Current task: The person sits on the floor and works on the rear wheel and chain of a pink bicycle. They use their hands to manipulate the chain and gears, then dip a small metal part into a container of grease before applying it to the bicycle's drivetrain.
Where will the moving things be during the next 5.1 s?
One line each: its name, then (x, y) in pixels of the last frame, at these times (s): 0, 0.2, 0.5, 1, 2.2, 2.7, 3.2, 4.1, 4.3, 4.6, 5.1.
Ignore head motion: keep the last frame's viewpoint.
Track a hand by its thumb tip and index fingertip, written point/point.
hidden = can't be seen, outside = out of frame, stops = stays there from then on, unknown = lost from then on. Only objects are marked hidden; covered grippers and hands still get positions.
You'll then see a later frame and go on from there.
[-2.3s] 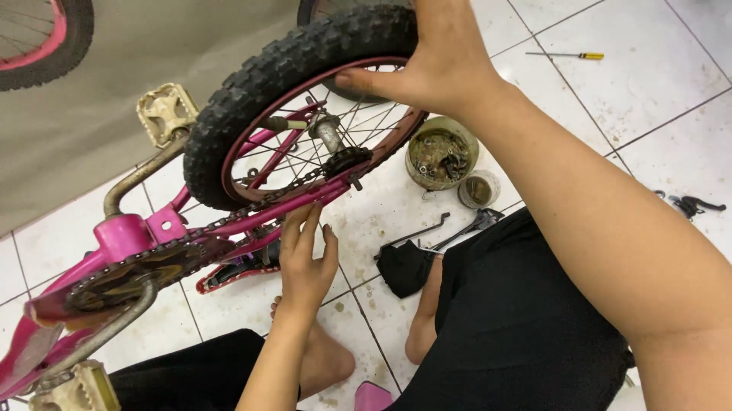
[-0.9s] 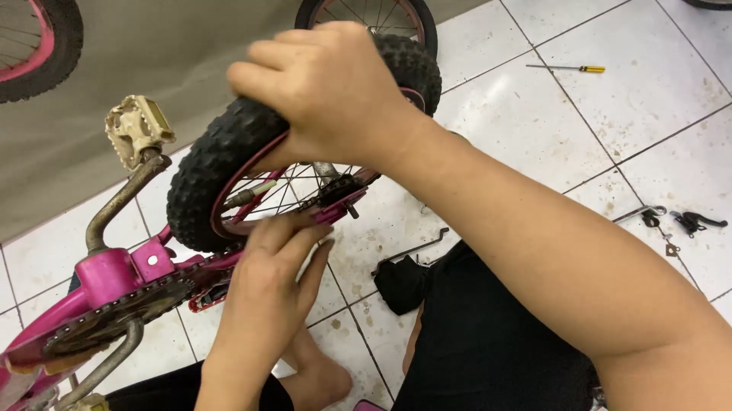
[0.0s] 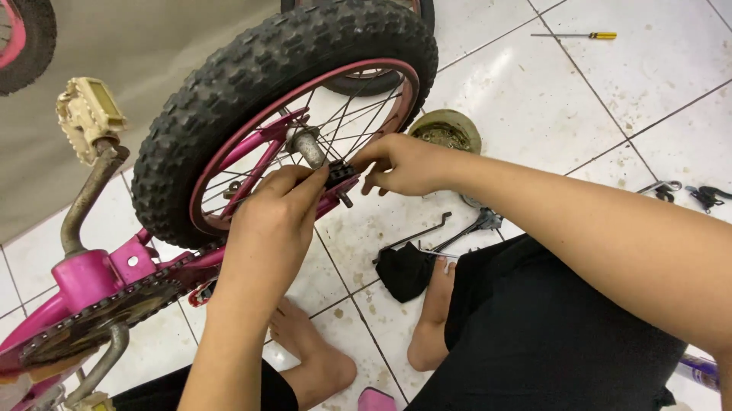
dark metal bicycle chain: (189, 258) (203, 256) (177, 249) (113, 295) (149, 291) (153, 301) (157, 276) (355, 163) (353, 168) (328, 223) (322, 227)
left hand: (319, 191)/(328, 173) (313, 190)/(326, 175) (310, 173)/(327, 167) (250, 228)/(257, 226) (22, 354)/(3, 337) (15, 386)/outside (285, 231)/(280, 210) (344, 172)/(344, 159) (334, 172)/(334, 171) (317, 177)/(323, 181) (310, 177)/(324, 165)
right hand: (376, 179)/(348, 174) (362, 197)/(340, 183) (331, 220)/(331, 201) (363, 185)/(381, 147) (347, 184)/(328, 162) (355, 190)/(354, 161) (356, 193)/(349, 159) (351, 177)/(346, 166) (370, 171)/(365, 157) (361, 176)/(355, 162) (360, 164)/(353, 147)

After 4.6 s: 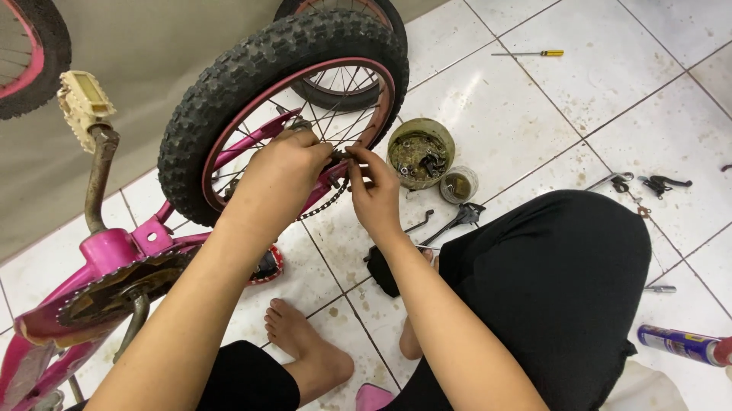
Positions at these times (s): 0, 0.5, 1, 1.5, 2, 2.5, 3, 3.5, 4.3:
dark metal bicycle chain: (328, 201) (323, 205) (322, 203) (322, 197) (326, 156) (326, 158) (309, 170) (258, 225) (224, 253)
left hand: (317, 159)/(323, 163) (313, 158)/(324, 149) (308, 165)/(319, 161) (310, 170)/(314, 171) (307, 170)/(314, 168) (304, 171)/(314, 170) (289, 180)/(299, 170) (223, 265)/(205, 257) (191, 285)/(186, 266)
right hand: (354, 162)/(348, 150) (353, 153)/(346, 138) (349, 158)/(341, 143) (344, 163)/(340, 150) (350, 171)/(342, 160) (359, 170)/(341, 159) (349, 163)/(341, 155) (339, 163)/(342, 163) (334, 160)/(341, 177)

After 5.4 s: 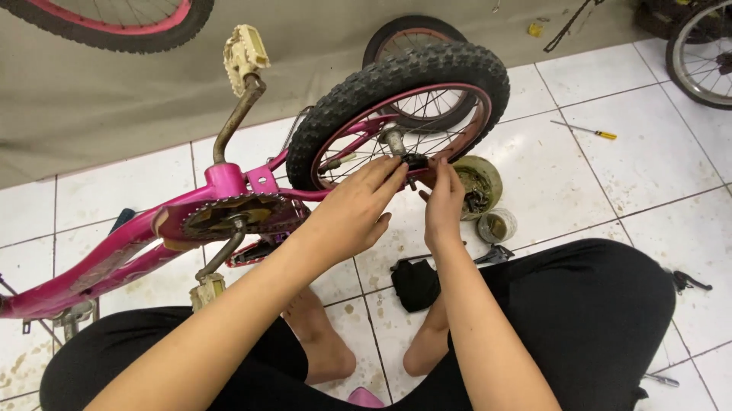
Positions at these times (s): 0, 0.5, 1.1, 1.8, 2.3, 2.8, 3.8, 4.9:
dark metal bicycle chain: (412, 161) (421, 162) (408, 163) (417, 156) (413, 161) (354, 191) (292, 200) (272, 196)
metal crankset with cream pedals: (233, 218) (233, 218) (233, 218) (233, 218) (233, 218) (233, 218) (230, 219) (214, 222)
left hand: (383, 217)/(404, 166) (393, 184)/(415, 154) (394, 178)/(403, 165) (400, 170)/(408, 156) (399, 174)/(398, 167) (302, 228)/(313, 209) (183, 239)/(188, 225) (188, 207)/(152, 232)
right hand: (444, 158)/(424, 163) (440, 160)/(425, 163) (436, 161)/(422, 168) (441, 161)/(426, 166) (443, 161)/(426, 162) (441, 158)/(426, 171) (434, 158)/(421, 173) (425, 161)/(417, 175)

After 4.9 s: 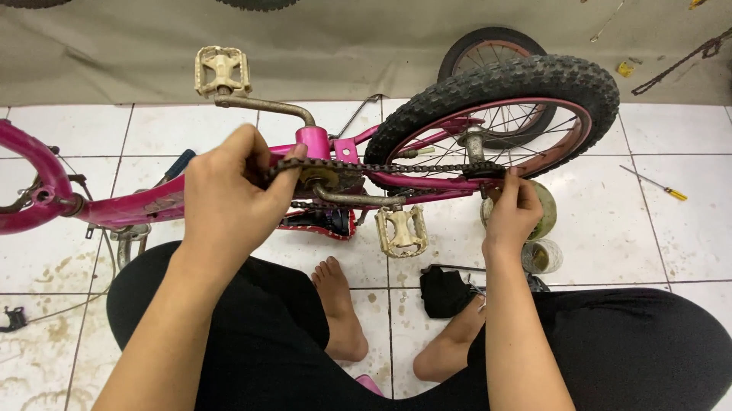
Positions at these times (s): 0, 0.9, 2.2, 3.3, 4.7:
left hand: (302, 160)/(268, 176) (291, 161)/(292, 149) (270, 185)/(268, 164) (261, 184)/(310, 162) (268, 179)/(268, 180)

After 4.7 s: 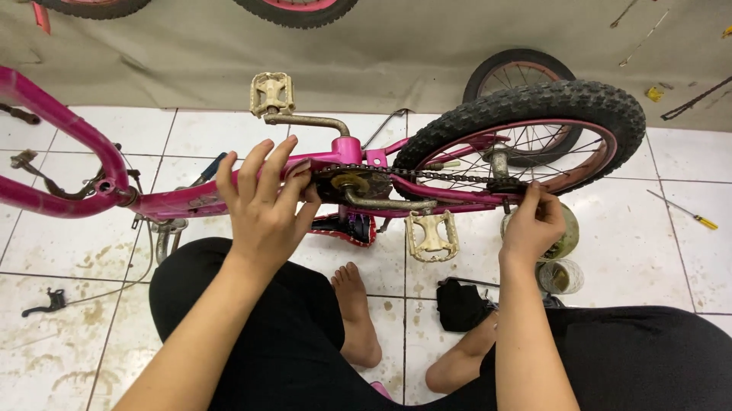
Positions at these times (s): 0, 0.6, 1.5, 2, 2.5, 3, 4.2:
left hand: (307, 178)/(307, 179) (312, 196)/(305, 193) (297, 190)/(293, 190) (302, 192)/(302, 193) (300, 189)/(298, 183) (311, 191)/(305, 192) (313, 197)/(301, 193)
right hand: (535, 184)/(524, 195) (541, 187)/(524, 196) (536, 189)/(523, 200) (536, 191)/(521, 202) (539, 193)/(525, 202) (546, 196)/(531, 206) (536, 192)/(523, 200)

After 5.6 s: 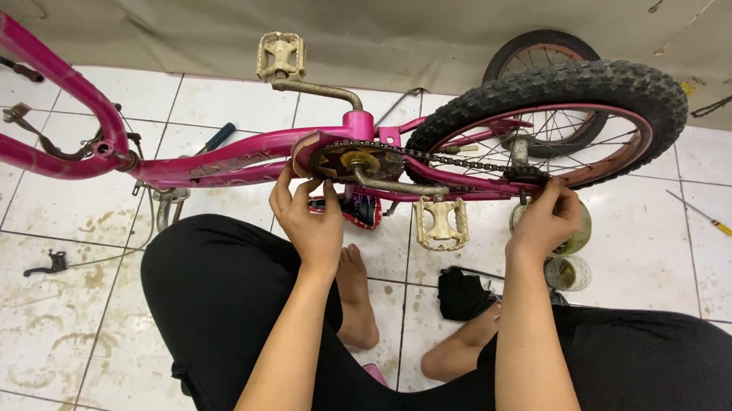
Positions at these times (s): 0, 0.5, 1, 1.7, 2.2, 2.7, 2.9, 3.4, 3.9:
dark metal bicycle chain: (426, 156) (427, 159) (423, 161) (434, 163) (436, 163) (437, 168) (441, 168) (441, 168) (449, 169)
left hand: (329, 184)/(323, 185) (333, 185)/(326, 180) (326, 184)/(323, 184) (370, 207)/(358, 186) (371, 198)/(368, 194) (432, 214)/(430, 205) (437, 212)/(433, 199) (435, 215)/(423, 203) (437, 217)/(421, 239)
right hand: (556, 186)/(541, 192) (556, 186)/(541, 193) (554, 185)/(540, 192) (556, 183)/(541, 189) (554, 172)/(543, 189) (557, 170)/(546, 188) (552, 169)/(551, 189) (557, 169)/(558, 190) (563, 177)/(548, 194)

